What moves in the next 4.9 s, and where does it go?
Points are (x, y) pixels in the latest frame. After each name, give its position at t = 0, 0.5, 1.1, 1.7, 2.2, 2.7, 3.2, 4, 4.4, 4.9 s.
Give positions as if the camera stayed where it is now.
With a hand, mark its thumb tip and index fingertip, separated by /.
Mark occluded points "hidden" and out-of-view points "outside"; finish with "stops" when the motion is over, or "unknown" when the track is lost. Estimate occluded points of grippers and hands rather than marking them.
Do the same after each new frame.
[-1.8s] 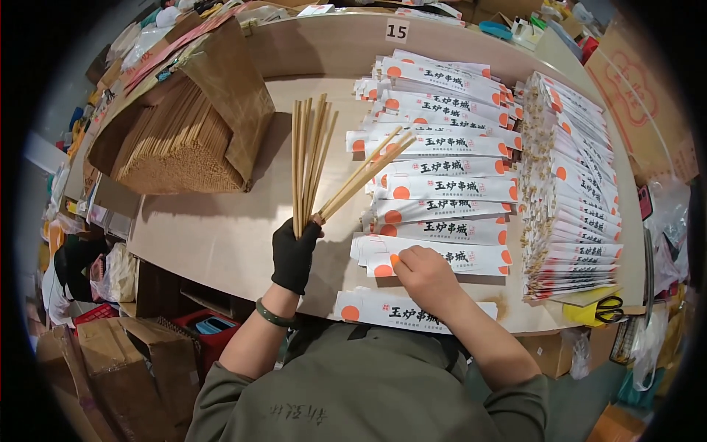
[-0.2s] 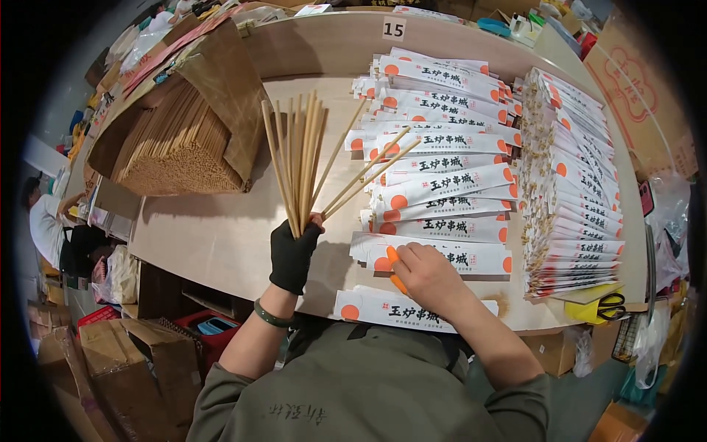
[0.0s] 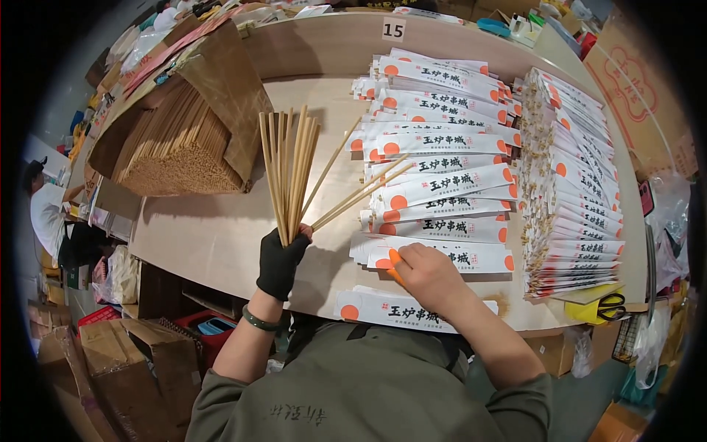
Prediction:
bunch of wooden chopsticks: (294, 179) (281, 196) (283, 152) (320, 187) (304, 194) (302, 202) (319, 155) (304, 193) (327, 219) (312, 162)
white printed paper sleeve: (440, 259) (455, 228) (447, 201) (447, 201) (447, 201) (447, 201) (447, 201) hidden hidden hidden
white printed paper sleeve: hidden hidden hidden (442, 251) (446, 254) (461, 236) (409, 226) hidden hidden hidden
white printed paper sleeve: hidden hidden hidden hidden hidden hidden hidden (461, 235) (468, 243) (431, 199)
left hand: (304, 236)/(305, 236) (284, 253)/(284, 255) (312, 206)/(320, 209) (309, 242)/(311, 243) (295, 249)/(293, 244) (286, 257)/(286, 251) (326, 210)/(339, 208) (297, 245)/(300, 238) (296, 258)/(297, 252) (310, 213)/(315, 206)
right hand: (402, 273)/(403, 265) (424, 238)/(430, 236) (397, 253)/(393, 237) (406, 266)/(406, 257) (401, 264)/(409, 255) (418, 240)/(426, 237) (382, 246)/(381, 232) (421, 232)/(433, 232) (413, 246)/(417, 239) (406, 270)/(398, 257)

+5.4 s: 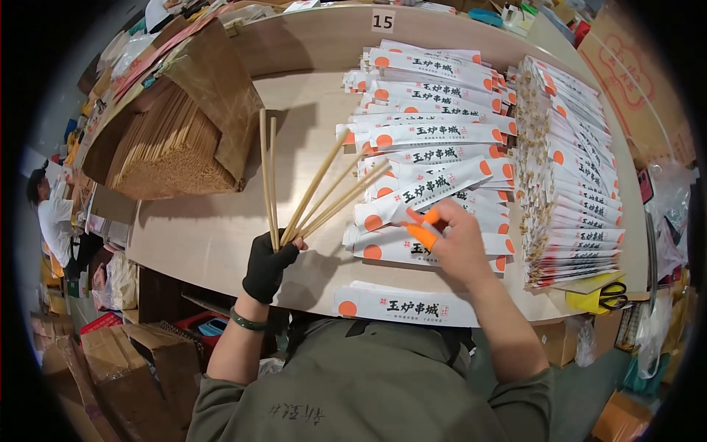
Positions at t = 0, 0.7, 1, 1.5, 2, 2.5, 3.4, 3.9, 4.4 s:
bunch of wooden chopsticks: (307, 190) (330, 151) (323, 166) (306, 188) (318, 219) (310, 162) (312, 229) (287, 218) (155, 197)
white printed paper sleeve: (450, 224) (406, 230) (439, 206) (439, 206) (439, 206) hidden hidden hidden hidden
white printed paper sleeve: hidden hidden (432, 251) (446, 233) (460, 236) (441, 211) (441, 211) hidden hidden
white printed paper sleeve: hidden hidden hidden hidden hidden hidden (455, 237) (429, 235) (418, 147)
left hand: (297, 239)/(301, 243) (329, 211)/(342, 206) (321, 218)/(327, 209) (300, 238)/(305, 240) (289, 255)/(293, 250) (313, 203)/(318, 197) (288, 258)/(289, 257) (305, 232)/(319, 220) (156, 234)/(166, 230)
right hand: (414, 233)/(427, 234) (371, 243)/(368, 235) (404, 262)/(401, 252) (410, 240)/(420, 238) (421, 237)/(429, 234) (399, 254)/(400, 237) (421, 241)/(432, 241) (387, 247)/(386, 233) (454, 183)/(437, 157)

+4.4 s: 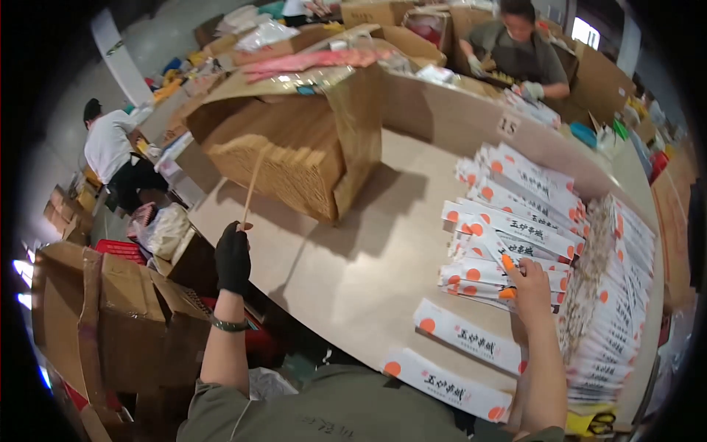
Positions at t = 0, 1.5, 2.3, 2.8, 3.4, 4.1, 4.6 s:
bunch of wooden chopsticks: hidden (286, 132) (385, 239) (374, 237) (362, 241) (395, 218) (383, 232)
white printed paper sleeve: (497, 252) (493, 285) stops
white printed paper sleeve: hidden hidden hidden (474, 335) (474, 329) (467, 323) (493, 305)
left hand: (239, 224)/(248, 224) (290, 149)/(301, 142) (391, 309)/(393, 293) (389, 297)/(394, 283) (361, 303)/(363, 293) (410, 294)/(408, 283) (387, 291)/(386, 288)

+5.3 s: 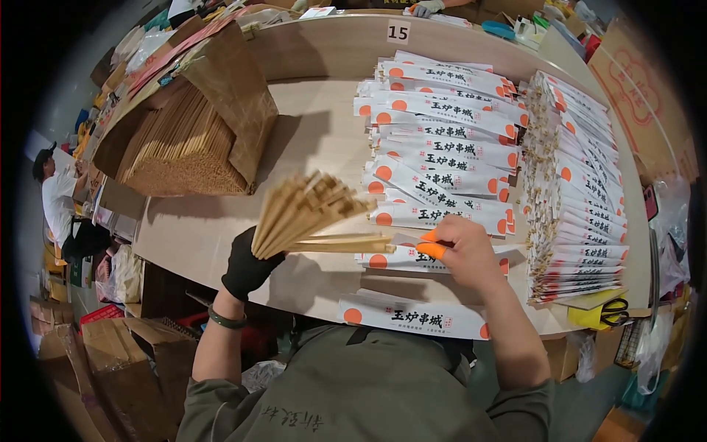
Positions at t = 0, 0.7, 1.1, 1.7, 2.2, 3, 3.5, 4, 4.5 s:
bunch of wooden chopsticks: (296, 214) (290, 174) (289, 186) (281, 203) (309, 159) (295, 184) (322, 206) (305, 153) (296, 182)
white printed paper sleeve: (458, 244) (441, 226) (441, 226) hidden hidden hidden hidden hidden hidden
white printed paper sleeve: hidden (429, 255) (430, 256) (446, 241) (412, 232) (435, 219) hidden hidden hidden
white printed paper sleeve: hidden hidden hidden hidden hidden (446, 244) (463, 238) (447, 208) (447, 208)
left hand: (287, 253)/(280, 235) (316, 228)/(316, 228) (304, 250)/(305, 244) (291, 256)/(284, 248) (348, 235)/(347, 228) (307, 251)/(308, 247) (299, 257)/(295, 244) (325, 221)/(323, 217) (303, 238)/(295, 232)
right hand: (424, 245)/(430, 244) (402, 278)/(397, 267) (397, 275)/(397, 263) (411, 246)/(424, 247) (369, 259)/(374, 247) (410, 249)/(421, 246) (427, 245)/(431, 238) (403, 269)/(400, 255) (409, 256)/(419, 252)

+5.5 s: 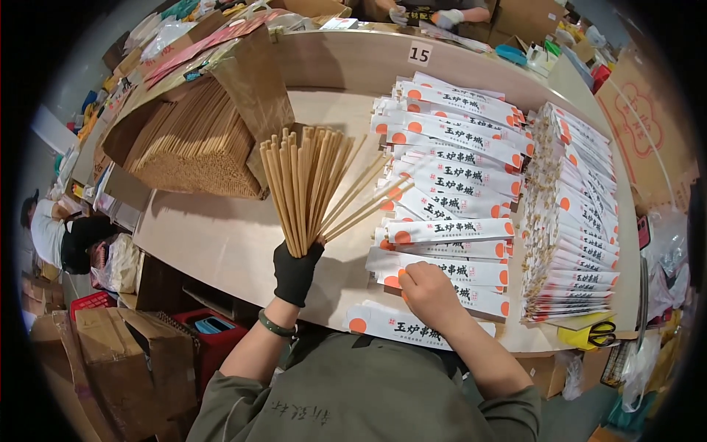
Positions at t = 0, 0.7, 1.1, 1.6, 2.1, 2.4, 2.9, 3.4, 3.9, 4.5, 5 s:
bunch of wooden chopsticks: (308, 190) (301, 206) (320, 223) (332, 227) (319, 174) (300, 191) (312, 201) (316, 202) (329, 201) (323, 168) (308, 193)
white printed paper sleeve: (440, 270) (461, 262) (453, 286) (456, 276) (446, 222) (446, 222) (446, 222) (446, 222) (446, 222) hidden hidden
white printed paper sleeve: hidden hidden hidden hidden (442, 272) (449, 272) (450, 275) (459, 259) (480, 256) (450, 226) (450, 226)
left hand: (320, 241)/(319, 243) (302, 264)/(301, 260) (311, 273)/(303, 264) (305, 269)/(301, 258) (334, 231)/(329, 233) (311, 249)/(315, 249) (327, 262)/(325, 256) (320, 265)/(317, 264) (309, 262)/(308, 254) (335, 227)/(333, 229) (312, 251)/(310, 246)
right hand: (408, 290)/(405, 281) (433, 265)/(439, 262) (420, 279)/(424, 279) (420, 280)/(426, 275) (410, 290)/(402, 274) (408, 281)/(414, 275) (406, 278)/(414, 272) (427, 259)/(435, 260) (431, 262)/(434, 255) (414, 290)/(414, 282) (414, 278)/(424, 273)

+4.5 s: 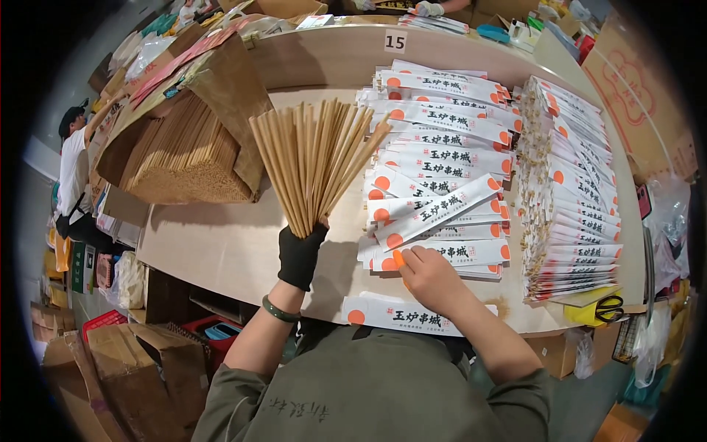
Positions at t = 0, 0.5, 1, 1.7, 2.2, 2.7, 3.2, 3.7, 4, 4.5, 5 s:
bunch of wooden chopsticks: (308, 166) (296, 192) (317, 204) (306, 179) (291, 192) (293, 199) (303, 211) (319, 136) (312, 165) (306, 181) (297, 197)
white printed paper sleeve: (439, 255) (450, 261) (455, 237) (446, 172) (446, 172) (446, 172) (446, 172) hidden hidden hidden hidden
white printed paper sleeve: hidden hidden hidden (444, 264) (456, 242) (461, 246) (464, 252) (420, 199) (446, 160) hidden hidden
white printed paper sleeve: hidden hidden hidden hidden hidden hidden hidden hidden (432, 257) (444, 265) (453, 246)
left hand: (325, 223)/(324, 225) (307, 248)/(304, 244) (305, 253)/(302, 244) (323, 239)/(323, 237) (305, 248)/(298, 245) (301, 253)/(293, 246) (296, 262)/(293, 246) (337, 206)/(343, 205) (329, 221)/(331, 221) (319, 235)/(322, 236) (305, 252)/(300, 248)
right hand: (410, 277)/(409, 269) (408, 265)/(418, 260) (408, 251)/(414, 245) (409, 276)/(406, 266) (424, 238)/(435, 241) (427, 237)/(438, 238) (427, 244)/(429, 236) (392, 218)/(388, 208) (440, 207)/(438, 186) (404, 277)/(403, 272) (416, 247)/(424, 244)

